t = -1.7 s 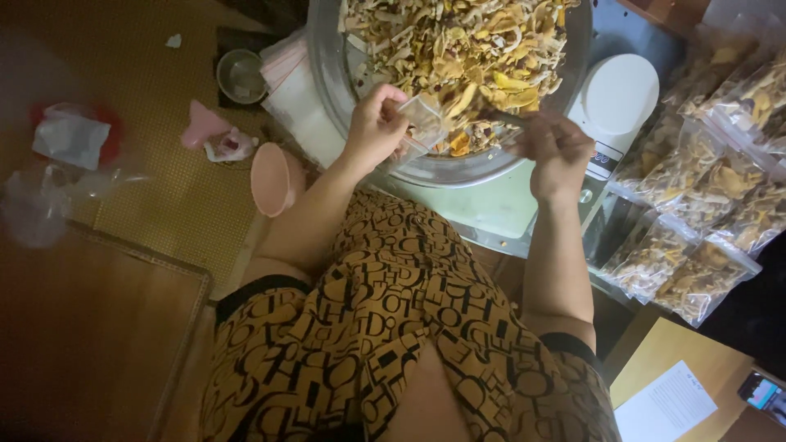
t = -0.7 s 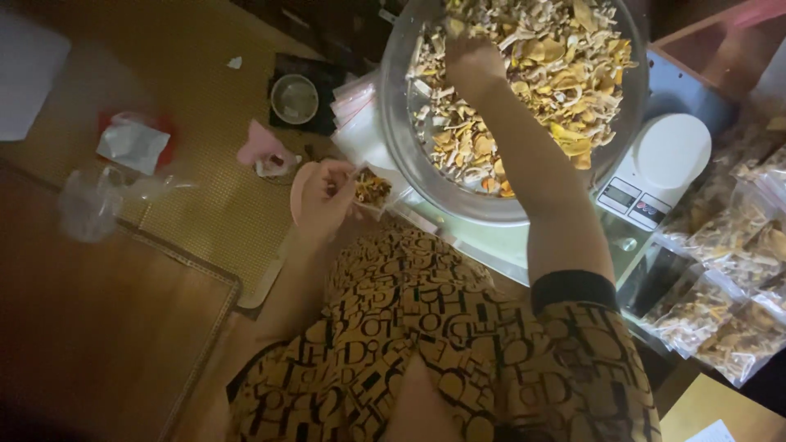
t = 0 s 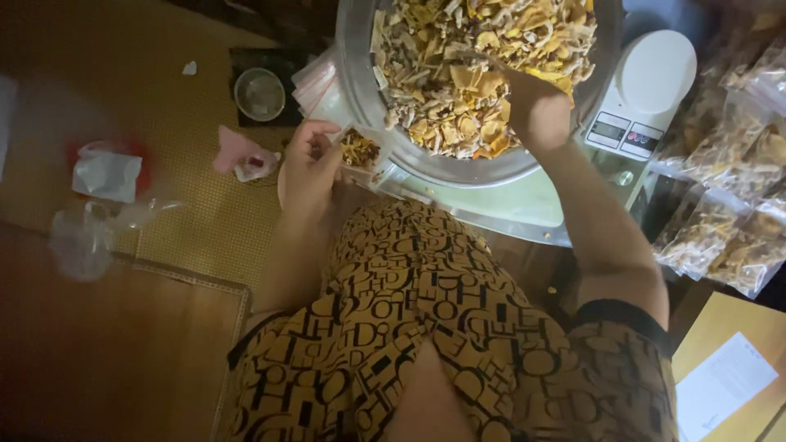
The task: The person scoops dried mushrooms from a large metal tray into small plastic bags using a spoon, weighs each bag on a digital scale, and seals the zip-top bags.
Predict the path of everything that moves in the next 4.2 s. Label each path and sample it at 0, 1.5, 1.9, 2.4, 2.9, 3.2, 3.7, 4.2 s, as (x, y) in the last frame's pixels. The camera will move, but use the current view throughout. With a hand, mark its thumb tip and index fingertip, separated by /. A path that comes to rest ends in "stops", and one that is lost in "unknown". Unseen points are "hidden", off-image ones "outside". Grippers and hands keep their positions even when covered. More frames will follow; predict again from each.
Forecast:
metal spoon: (497, 65) (486, 74) (478, 104) (469, 120) (436, 95) (451, 81) (498, 75) (447, 110)
small clear zip-top bag: (360, 155) (383, 124) (408, 116) (374, 111) (329, 109) (338, 109) (387, 105) (405, 115)
left hand: (338, 151)/(338, 131) (363, 118)/(366, 102) (408, 100)/(404, 93) (352, 103)/(351, 86) (298, 107)/(293, 79) (311, 110)/(307, 80) (370, 92)/(373, 72) (393, 95)/(394, 78)
right hand: (519, 87)/(505, 65) (514, 77)/(502, 78) (520, 114)/(513, 105) (501, 128)/(496, 121) (455, 98)/(453, 97) (474, 89)/(470, 84) (527, 88)/(520, 77) (472, 131)/(457, 129)

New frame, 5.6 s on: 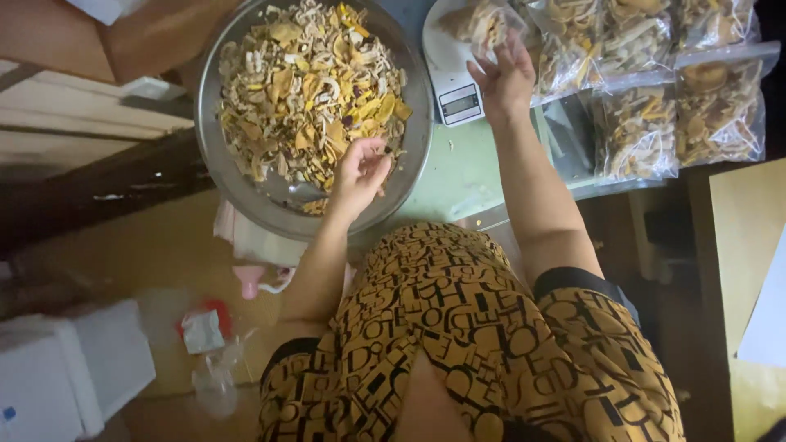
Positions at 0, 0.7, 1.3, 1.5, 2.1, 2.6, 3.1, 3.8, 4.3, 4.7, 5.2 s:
small clear zip-top bag: (479, 27) (470, 55) (470, 55) (470, 55) (410, 146) (365, 187) (353, 187) (349, 185) (366, 175) (450, 48) (456, 44)
left hand: (391, 161)/(387, 141) (377, 207)/(372, 193) (385, 206)/(382, 194) (389, 208)/(385, 195) (375, 184)/(340, 143) (371, 185)/(360, 179) (359, 184)/(356, 185) (326, 180)/(331, 174) (363, 157)/(356, 146) (344, 171)/(344, 163) (355, 177)/(353, 170)
right hand: (504, 47)/(509, 30) (480, 119)/(486, 106) (486, 108)/(487, 103) (484, 93)/(483, 91) (436, 120)/(427, 125) (361, 169)/(368, 164) (348, 186)/(355, 181) (347, 204)/(335, 171) (374, 163)/(371, 160) (500, 55)/(498, 62) (500, 102)/(483, 108)

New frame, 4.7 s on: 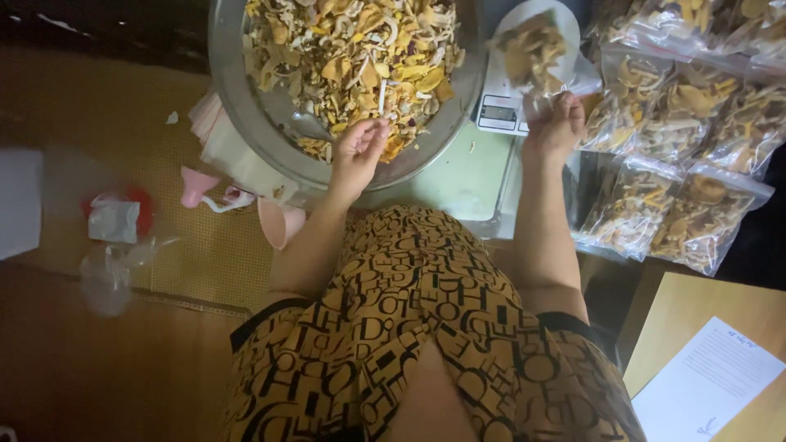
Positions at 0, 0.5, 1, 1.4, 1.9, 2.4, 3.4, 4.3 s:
small clear zip-top bag: (533, 59) (539, 58) (539, 58) (534, 54) (436, 185) (418, 188) (446, 194) (471, 181)
left hand: (385, 130)/(386, 122) (390, 142)/(389, 133) (403, 145)/(401, 137) (393, 148)/(392, 140) (419, 178)/(429, 129) (397, 169)/(404, 161) (403, 171)/(404, 169) (462, 199)/(448, 188)
right hand: (574, 91)/(568, 97) (546, 134)/(529, 131) (509, 127)/(498, 127) (505, 98)/(505, 107) (463, 159)/(459, 156) (451, 173)/(455, 166) (451, 179)/(455, 173) (500, 126)/(489, 140)

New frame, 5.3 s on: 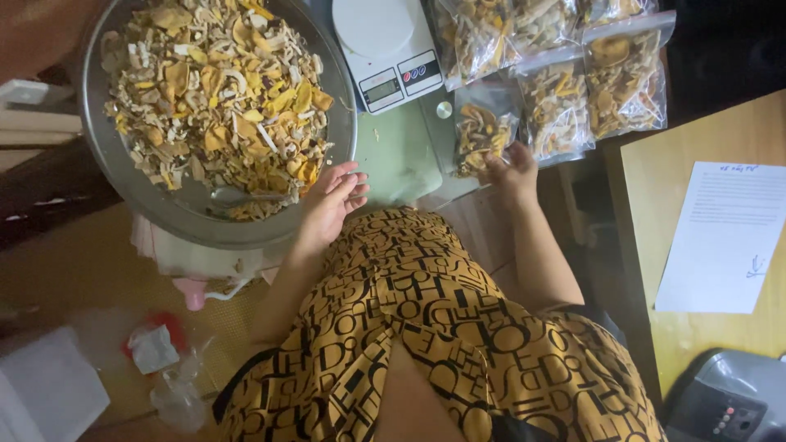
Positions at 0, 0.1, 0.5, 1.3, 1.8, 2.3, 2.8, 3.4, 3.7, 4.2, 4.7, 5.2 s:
small clear zip-top bag: (484, 133) (485, 131) (476, 140) (475, 102) stops
small clear zip-top bag: hidden hidden hidden hidden hidden hidden hidden hidden (211, 205) (193, 168) (265, 175) (273, 172)
left hand: (354, 177)/(355, 163) (350, 177)/(352, 164) (369, 179)/(374, 172) (365, 178)/(367, 172) (329, 193)/(328, 186) (306, 230)/(305, 226) (246, 228)/(244, 225) (225, 212)/(192, 212) (216, 220)/(207, 218) (229, 195)/(224, 188) (303, 186)/(297, 174) (303, 188)/(298, 180)
right hand: (485, 155)/(505, 143) (489, 159)/(509, 154) (492, 170)/(494, 170) (495, 167)/(495, 174) (469, 187)/(472, 190) (379, 125)/(382, 120) (370, 86)/(370, 69) (349, 135)/(345, 124) (347, 147)/(345, 136) (301, 172)/(294, 157) (278, 183)/(271, 166) (293, 205)/(275, 167)

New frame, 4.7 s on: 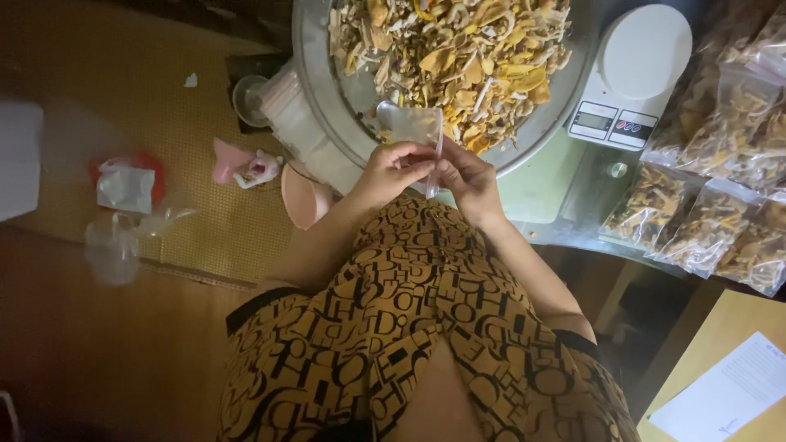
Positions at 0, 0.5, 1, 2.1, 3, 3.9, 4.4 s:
metal spoon: (395, 123) (395, 123) (395, 123) (410, 120) (402, 114) (540, 132) (491, 110)
small clear zip-top bag: (415, 138) (421, 138) (418, 146) (374, 148) (379, 151) (384, 152) (388, 145)
left hand: (434, 168)/(435, 153) (433, 169)/(430, 157) (428, 159)/(418, 123) (356, 138)/(365, 121) (354, 142)/(363, 123) (364, 138)/(374, 122) (369, 131)/(379, 113)
right hand: (438, 161)/(435, 137) (424, 183)/(434, 139) (429, 169)/(424, 139) (423, 140)/(428, 127) (428, 133)/(440, 113) (557, 142)/(552, 135) (515, 116)/(511, 107)

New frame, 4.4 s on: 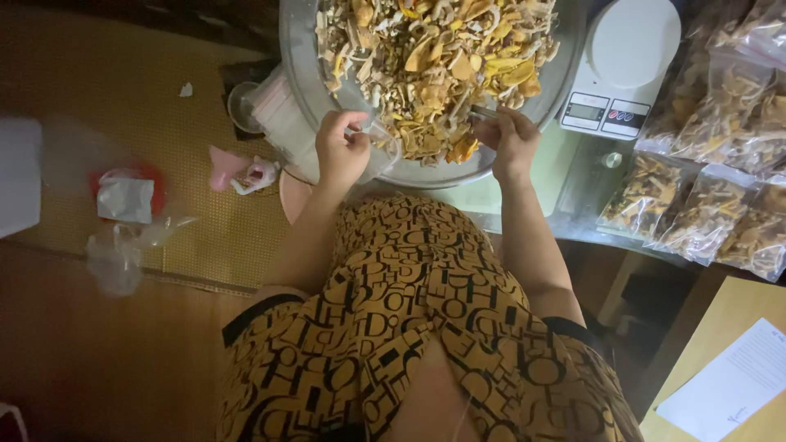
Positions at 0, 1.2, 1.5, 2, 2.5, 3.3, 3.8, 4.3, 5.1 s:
metal spoon: (481, 112) (524, 122) (508, 146) (471, 127) (499, 115) (536, 137) (483, 120) (500, 116) (490, 126)
small clear zip-top bag: (379, 150) (387, 131) (358, 132) (376, 138) (402, 133) (366, 131) (390, 137) (408, 131) (373, 129)
left hand: (360, 137)/(369, 119) (369, 117)/(373, 94) (333, 123)/(336, 97) (351, 132)/(355, 109) (383, 121)/(388, 95) (335, 121)/(334, 93) (367, 124)/(368, 98) (387, 117)/(388, 92) (351, 116)/(345, 92)
right hand: (505, 116)/(502, 108) (547, 138)/(537, 127) (529, 146)/(525, 143) (496, 131)/(490, 125) (535, 122)/(528, 113) (556, 149)/(551, 142) (514, 120)/(511, 113) (532, 124)/(525, 117) (537, 144)/(532, 133)

